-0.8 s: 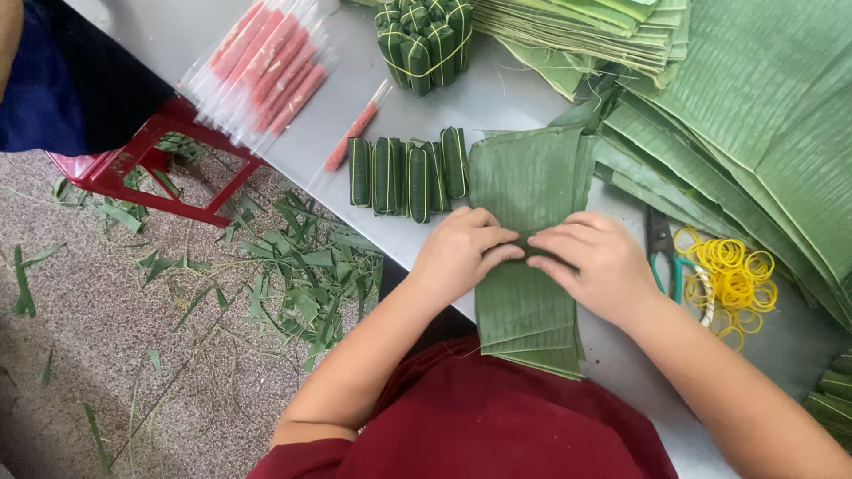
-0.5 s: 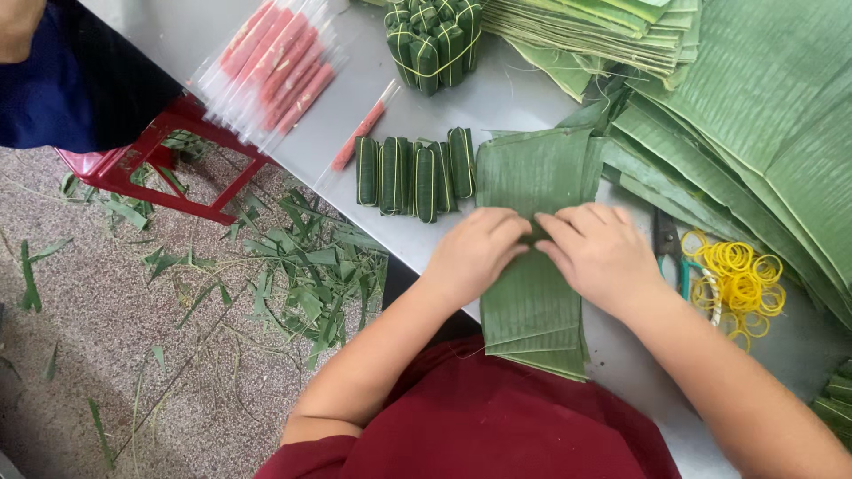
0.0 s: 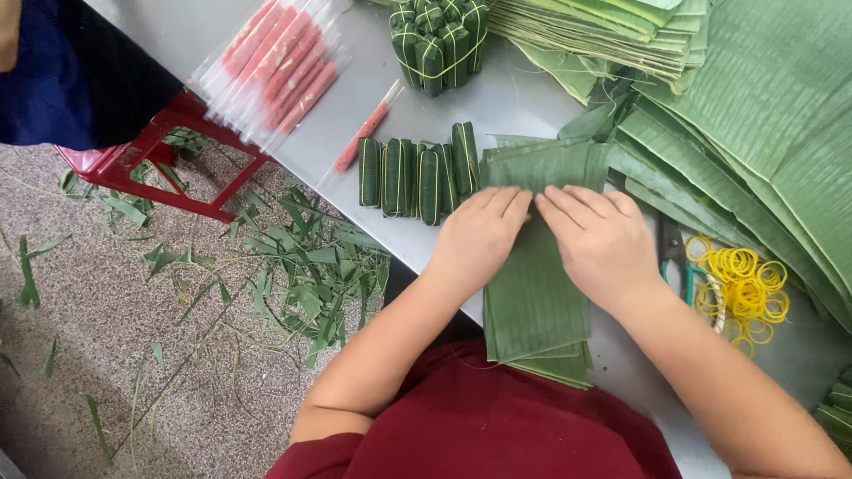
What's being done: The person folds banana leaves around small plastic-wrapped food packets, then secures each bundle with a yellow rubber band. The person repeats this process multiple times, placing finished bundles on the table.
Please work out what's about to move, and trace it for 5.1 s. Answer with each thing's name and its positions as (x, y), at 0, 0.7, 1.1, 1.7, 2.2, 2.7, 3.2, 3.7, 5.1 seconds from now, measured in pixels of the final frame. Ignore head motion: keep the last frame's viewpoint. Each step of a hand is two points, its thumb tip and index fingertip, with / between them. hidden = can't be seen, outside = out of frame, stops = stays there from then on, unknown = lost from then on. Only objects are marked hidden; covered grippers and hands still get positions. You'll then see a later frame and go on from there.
rolled banana leaf bundle: (535, 208) (534, 264) (514, 270) (536, 293) (550, 339) (534, 303) (554, 313) (556, 310) (522, 282)
left hand: (522, 220)/(524, 188) (535, 273)/(537, 232) (517, 286)/(515, 239) (531, 351)/(526, 239) (532, 333)/(564, 296) (528, 333)/(537, 270) (534, 337)/(555, 274) (559, 360)/(543, 257) (511, 328)/(528, 233)
right hand: (557, 222)/(542, 192) (554, 251)/(538, 216) (523, 334)/(508, 270) (543, 337)/(531, 270) (534, 335)/(531, 313) (540, 317)/(541, 274) (566, 290)/(552, 280) (664, 251)/(658, 235) (530, 335)/(540, 333)

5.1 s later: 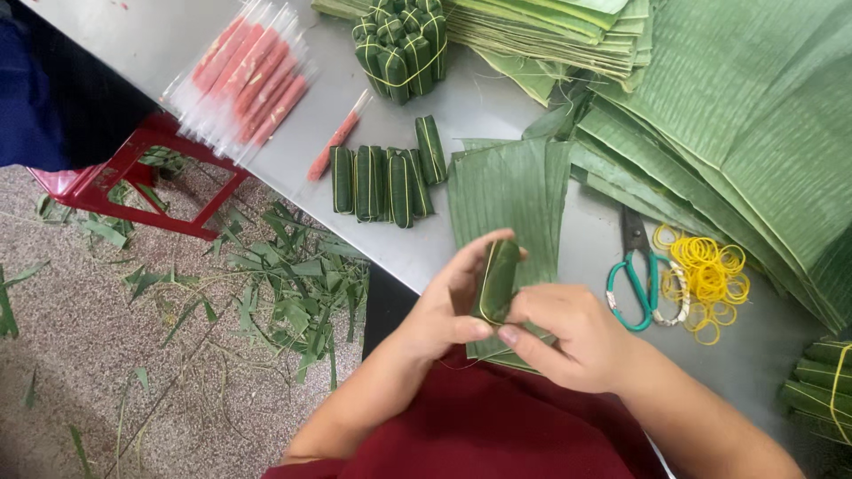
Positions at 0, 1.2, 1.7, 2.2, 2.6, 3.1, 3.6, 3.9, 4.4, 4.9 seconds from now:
rolled banana leaf bundle: (495, 282) (493, 322) (334, 184) (339, 177) stops
yellow rubber band: (485, 283) (517, 315) (422, 242) (342, 180) stops
large pale banana leaf sheet: hidden hidden hidden hidden (505, 144) (535, 168) (663, 98) (734, 59) stops
narrow light green banana leaf piece: hidden hidden hidden hidden hidden (419, 184) (321, 212) (536, 286) (509, 349) (508, 225)
left hand: (485, 328)/(501, 235) (469, 377)/(506, 261) (344, 231)/(313, 167) (400, 235)/(388, 220) (432, 163)/(467, 150) (431, 207)/(442, 189) (355, 237)/(354, 186) (513, 282)/(536, 268) (509, 325)/(522, 316) (316, 190)/(308, 165)
right hand: (506, 334)/(516, 331) (530, 274)/(506, 280) outside outside (624, 166)/(613, 173) (616, 213)/(601, 212) unknown

